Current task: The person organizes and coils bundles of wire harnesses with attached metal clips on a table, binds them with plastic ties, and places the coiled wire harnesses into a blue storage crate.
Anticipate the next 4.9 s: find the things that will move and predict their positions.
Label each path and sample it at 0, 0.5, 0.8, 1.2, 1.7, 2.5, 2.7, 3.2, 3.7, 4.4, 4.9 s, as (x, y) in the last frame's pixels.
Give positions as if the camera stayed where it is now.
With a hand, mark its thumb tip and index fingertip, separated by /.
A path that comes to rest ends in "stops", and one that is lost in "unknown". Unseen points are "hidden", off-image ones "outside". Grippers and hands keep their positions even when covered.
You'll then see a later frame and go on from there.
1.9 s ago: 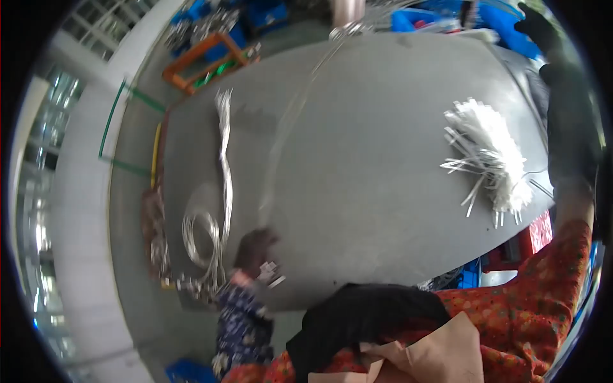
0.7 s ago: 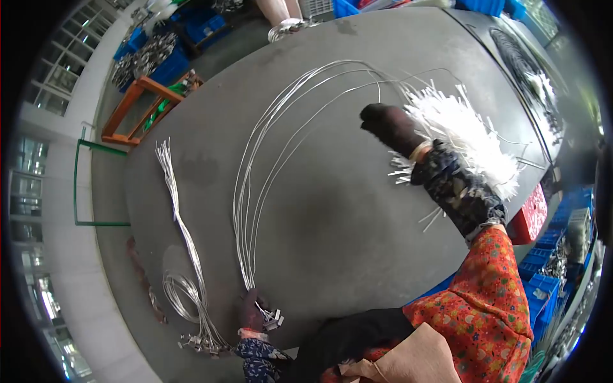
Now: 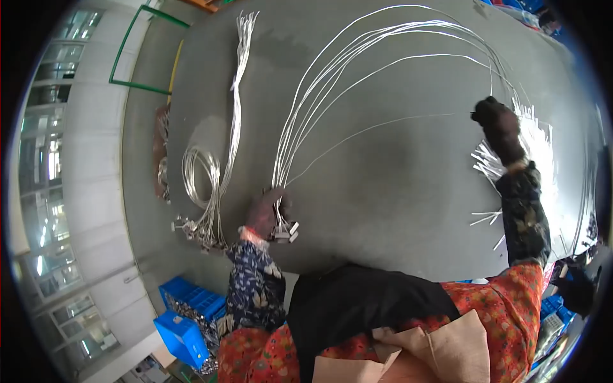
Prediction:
long loose wire bundle with metal clips: (328, 71) (335, 81) (361, 70) (363, 82) (416, 74) (425, 102) (425, 102) (425, 102) (425, 102) hidden hidden
long clear plastic strip: (383, 124) (438, 148) (466, 158) (504, 294) (443, 310) (426, 354) (475, 363) (499, 324) (371, 339) (431, 372) (458, 365)
left hand: (280, 190)/(284, 196) (286, 189)/(288, 194) (298, 189)/(301, 193) (301, 197)/(302, 195) (309, 207)/(314, 208) outside outside (343, 378)/(342, 371) outside unknown
right hand: (477, 115)/(480, 112) (577, 218)/(586, 206) (552, 250)/(557, 243) (507, 351)/(523, 351) (506, 359)/(518, 357) outside (444, 382)/(443, 378) outside outside outside outside

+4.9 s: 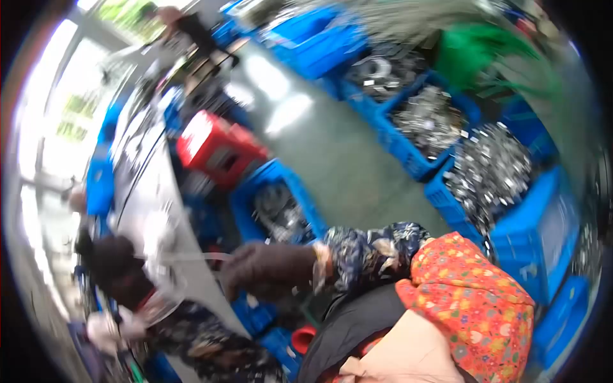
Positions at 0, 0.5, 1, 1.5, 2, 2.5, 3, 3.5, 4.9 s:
long clear plastic strip: (187, 257) (261, 220) (250, 279) (224, 319) (273, 310) (370, 259) (545, 242) (537, 236) (537, 236)
left hand: (80, 242)/(83, 212) (196, 197)/(210, 181) (133, 216)/(132, 222) (109, 304)/(110, 307) (154, 248)/(154, 247) (208, 181)/(205, 176) outside (556, 56)/(557, 57) (525, 244)/(521, 242)
right hand: (236, 287)/(237, 290) (300, 267)/(302, 270) (330, 332)/(333, 325) (308, 332)/(313, 323) (317, 311)/(323, 303) (473, 278)/(468, 279) (570, 285)/(570, 286) (571, 287)/(570, 289) (536, 300)/(532, 302)

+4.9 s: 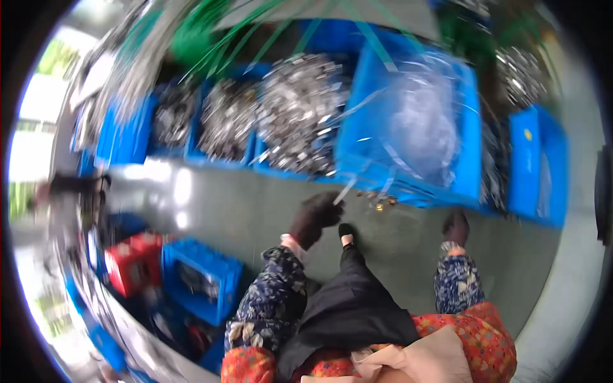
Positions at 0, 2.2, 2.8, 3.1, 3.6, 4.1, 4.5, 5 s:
large coil of wires with metal clips: hidden (200, 254) (178, 296) (185, 298) (189, 292) (186, 327) (132, 322) (207, 372)
left hand: (335, 204)/(339, 197) (168, 330)/(166, 339) (166, 328)/(160, 335) (168, 329)/(162, 334) (169, 330)/(162, 334) (166, 328)/(160, 333) (164, 338)/(164, 339) outside
right hand: (457, 211)/(451, 217) (193, 252)/(193, 245) (181, 300)/(179, 298) (187, 302)/(187, 302) (185, 291)/(185, 289) (183, 324)/(185, 323) (142, 338)/(141, 336) (196, 369)/(195, 369)

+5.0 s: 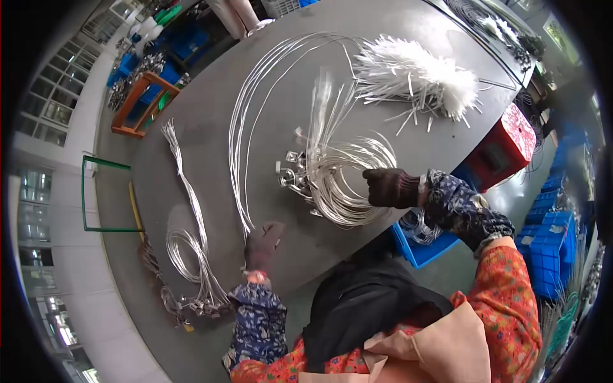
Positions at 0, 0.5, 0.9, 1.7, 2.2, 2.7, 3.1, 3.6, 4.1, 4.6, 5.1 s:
large coil of wires with metal clips: (347, 180) (359, 176) (375, 163) (369, 144) (369, 144) (357, 149) (367, 125) (376, 119) stops
small wire harness bundle with metal clips: hidden hidden hidden (341, 105) (302, 207) (241, 180) (225, 206) (269, 100) (267, 62) outside hidden
bunch of white plastic ties: (417, 77) (417, 77) (411, 75) (440, 66) stops
left hand: (283, 226)/(283, 226) (344, 163)/(336, 134) (357, 150)/(342, 139) (317, 112)/(318, 108) (313, 168)/(319, 167) (227, 139)/(249, 143) (234, 155)/(248, 179) (242, 130)/(243, 130) (171, 184)/(166, 175) (206, 335)/(221, 326) (56, 273)/(50, 266)
right hand: (377, 200)/(379, 197) (386, 179)/(382, 179) (428, 86)/(431, 65) (420, 125)/(420, 117) (340, 239)/(323, 228) (362, 151)/(348, 125) (381, 101)/(376, 90) (290, 121)/(278, 61) (304, 27)/(307, 16) unknown

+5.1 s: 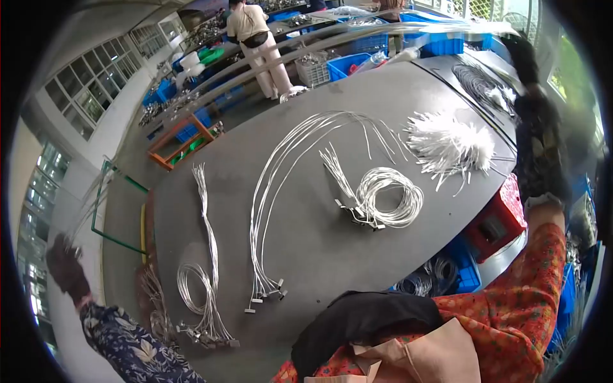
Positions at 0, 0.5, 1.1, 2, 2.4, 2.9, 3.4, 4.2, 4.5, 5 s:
long loose wire bundle with metal clips: (273, 163) (273, 163) (273, 163) (273, 163) (273, 163) (273, 163) (273, 163) (273, 163) (242, 189) (237, 190)
small wire harness bundle with metal clips: (297, 43) (246, 68) (260, 158) (294, 161) (289, 165) (284, 171) (284, 165) (267, 180) (274, 176) (276, 176)
left hand: (72, 251)/(67, 242) (207, 286)/(209, 284) (279, 258)/(286, 264) (295, 272)/(304, 285) (291, 274)/(301, 282) (288, 275)/(294, 280) (282, 276)/(286, 280) (294, 276)/(294, 280) (256, 273)/(244, 271) (243, 284)/(239, 273)
right hand: (506, 56)/(505, 39) (478, 57)/(478, 47) (289, 262)/(288, 261) (278, 242)/(281, 242) (276, 243)/(280, 245) (274, 241)/(275, 239) (276, 242)/(272, 239) (279, 242)/(277, 239) (282, 247)/(284, 245) (284, 247)/(284, 245)

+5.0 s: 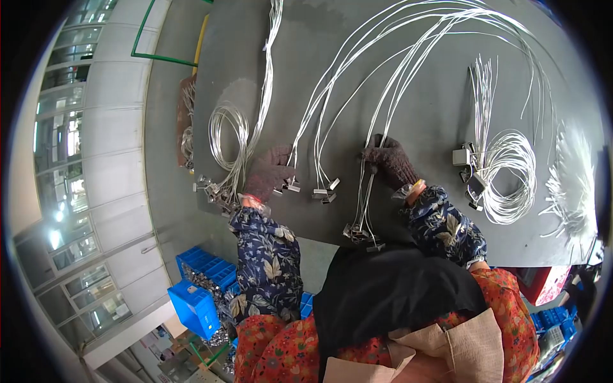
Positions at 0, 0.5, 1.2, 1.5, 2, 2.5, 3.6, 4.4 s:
long loose wire bundle with metal clips: (340, 65) (340, 68) (342, 71) (337, 75) (599, 194) stops
large coil of wires with metal clips: (505, 177) (505, 177) (505, 177) (505, 177) (505, 177) (518, 190) (511, 200) (533, 243)
small wire harness bundle with metal clips: (410, 62) (409, 63) (409, 65) (411, 65) (485, 53) stops
small wire harness bundle with metal clips: hidden hidden hidden hidden hidden hidden (405, 219) (395, 245)
left hand: (294, 171)/(293, 151) (295, 164)/(291, 147) (306, 172)/(299, 150) (302, 166)/(290, 148) (278, 167)/(274, 158) (503, 190)/(513, 148) (453, 193)/(455, 197) (431, 213)/(426, 207)
right hand: (367, 153)/(368, 149) (366, 152)/(368, 148) (369, 152)/(370, 150) (366, 150)/(367, 147) (375, 160)/(384, 143) (510, 220)/(509, 216) (487, 201)/(498, 183) (451, 197)/(457, 187)

